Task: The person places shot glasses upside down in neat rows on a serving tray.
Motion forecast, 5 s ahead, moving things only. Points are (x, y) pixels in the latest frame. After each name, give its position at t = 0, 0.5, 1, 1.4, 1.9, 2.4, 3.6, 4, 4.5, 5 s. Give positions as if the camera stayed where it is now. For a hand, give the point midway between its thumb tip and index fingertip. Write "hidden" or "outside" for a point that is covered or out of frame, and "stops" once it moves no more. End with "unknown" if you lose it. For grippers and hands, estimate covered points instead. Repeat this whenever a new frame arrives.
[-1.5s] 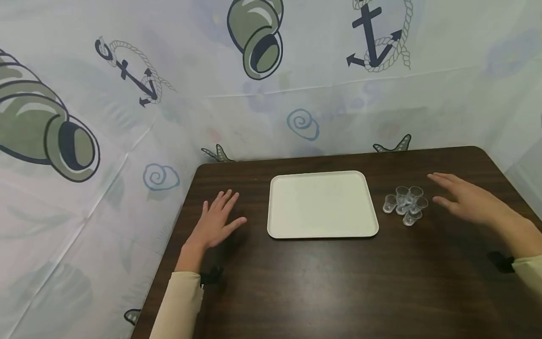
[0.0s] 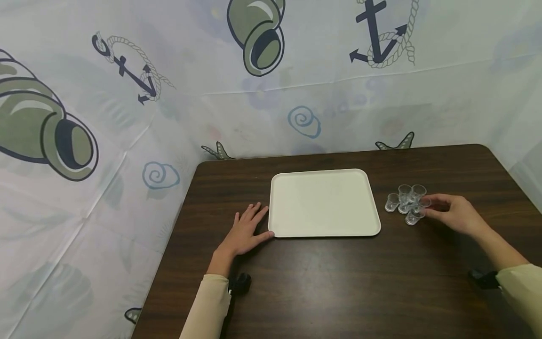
clear shot glass: (422, 205) (422, 205) (423, 205) (424, 206) (433, 202) (442, 189) (426, 157) (408, 157) (385, 162) (366, 171)
right hand: (414, 205) (413, 205) (414, 206) (417, 206) (426, 201) (434, 189) (420, 158) (400, 158) (375, 163) (358, 172)

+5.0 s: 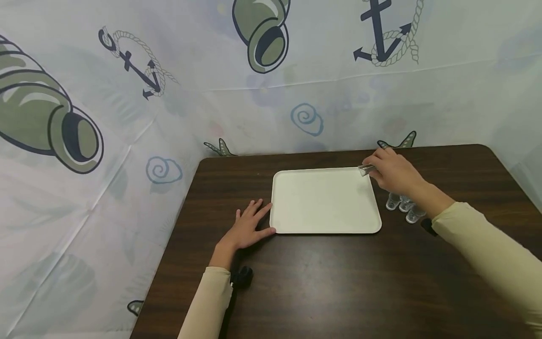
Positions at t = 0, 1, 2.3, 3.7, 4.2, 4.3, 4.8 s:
clear shot glass: (368, 169) hidden hidden (356, 183) stops
right hand: (360, 170) (354, 180) (350, 185) (342, 179) (359, 174) (364, 173) (392, 173)

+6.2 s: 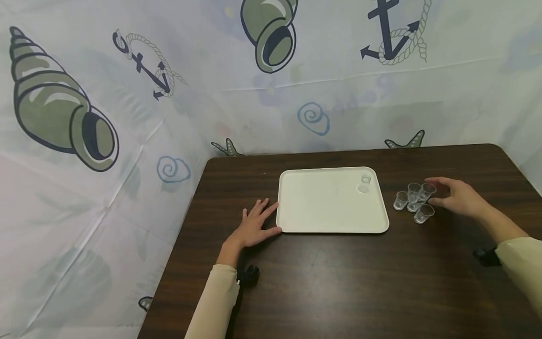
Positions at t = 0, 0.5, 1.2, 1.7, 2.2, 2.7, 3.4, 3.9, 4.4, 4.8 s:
clear shot glass: (427, 191) (427, 191) (429, 194) (435, 192) (444, 189) (446, 180) (416, 165) (390, 167) (367, 173) (353, 178)
right hand: (418, 191) (415, 191) (417, 195) (422, 193) (431, 188) (434, 179) (406, 166) (381, 168) (359, 175) (348, 179)

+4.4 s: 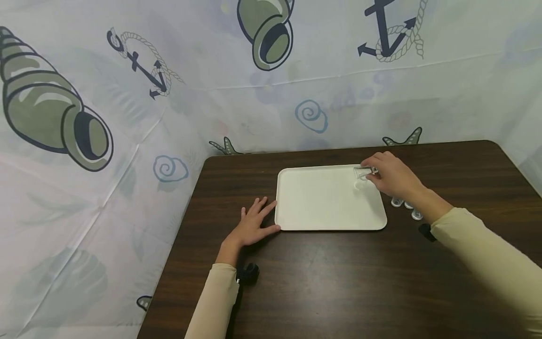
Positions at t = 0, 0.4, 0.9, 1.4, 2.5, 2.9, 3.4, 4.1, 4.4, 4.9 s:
clear shot glass: (365, 170) (351, 175) hidden hidden hidden hidden hidden (346, 185) stops
right hand: (357, 172) (346, 177) (344, 180) (343, 184) (341, 186) (339, 186) (335, 185) (342, 178) (362, 170) (406, 161)

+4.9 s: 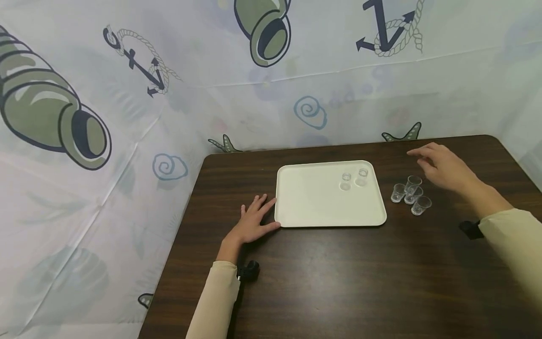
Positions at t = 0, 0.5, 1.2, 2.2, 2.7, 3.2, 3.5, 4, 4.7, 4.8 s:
clear shot glass: (412, 184) (412, 184) (411, 185) (411, 184) (420, 179) (431, 175) (434, 173) (421, 160) (372, 171) (368, 175)
right hand: (406, 157) (410, 174) (403, 185) (402, 185) (409, 180) (421, 174) (425, 171) (412, 160) (364, 171) (362, 175)

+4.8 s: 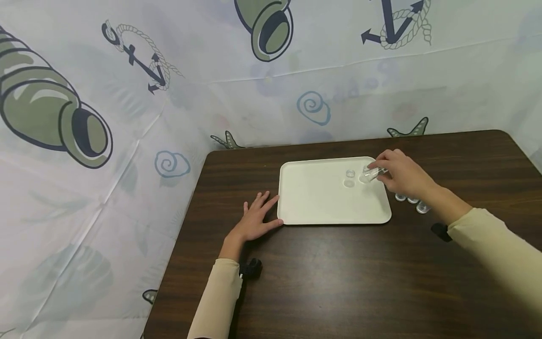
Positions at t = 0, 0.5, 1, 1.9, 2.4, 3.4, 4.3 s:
clear shot glass: (373, 173) hidden hidden hidden (371, 189) stops
right hand: (366, 173) (367, 186) (367, 191) (362, 191) (357, 188) (399, 175) (418, 204)

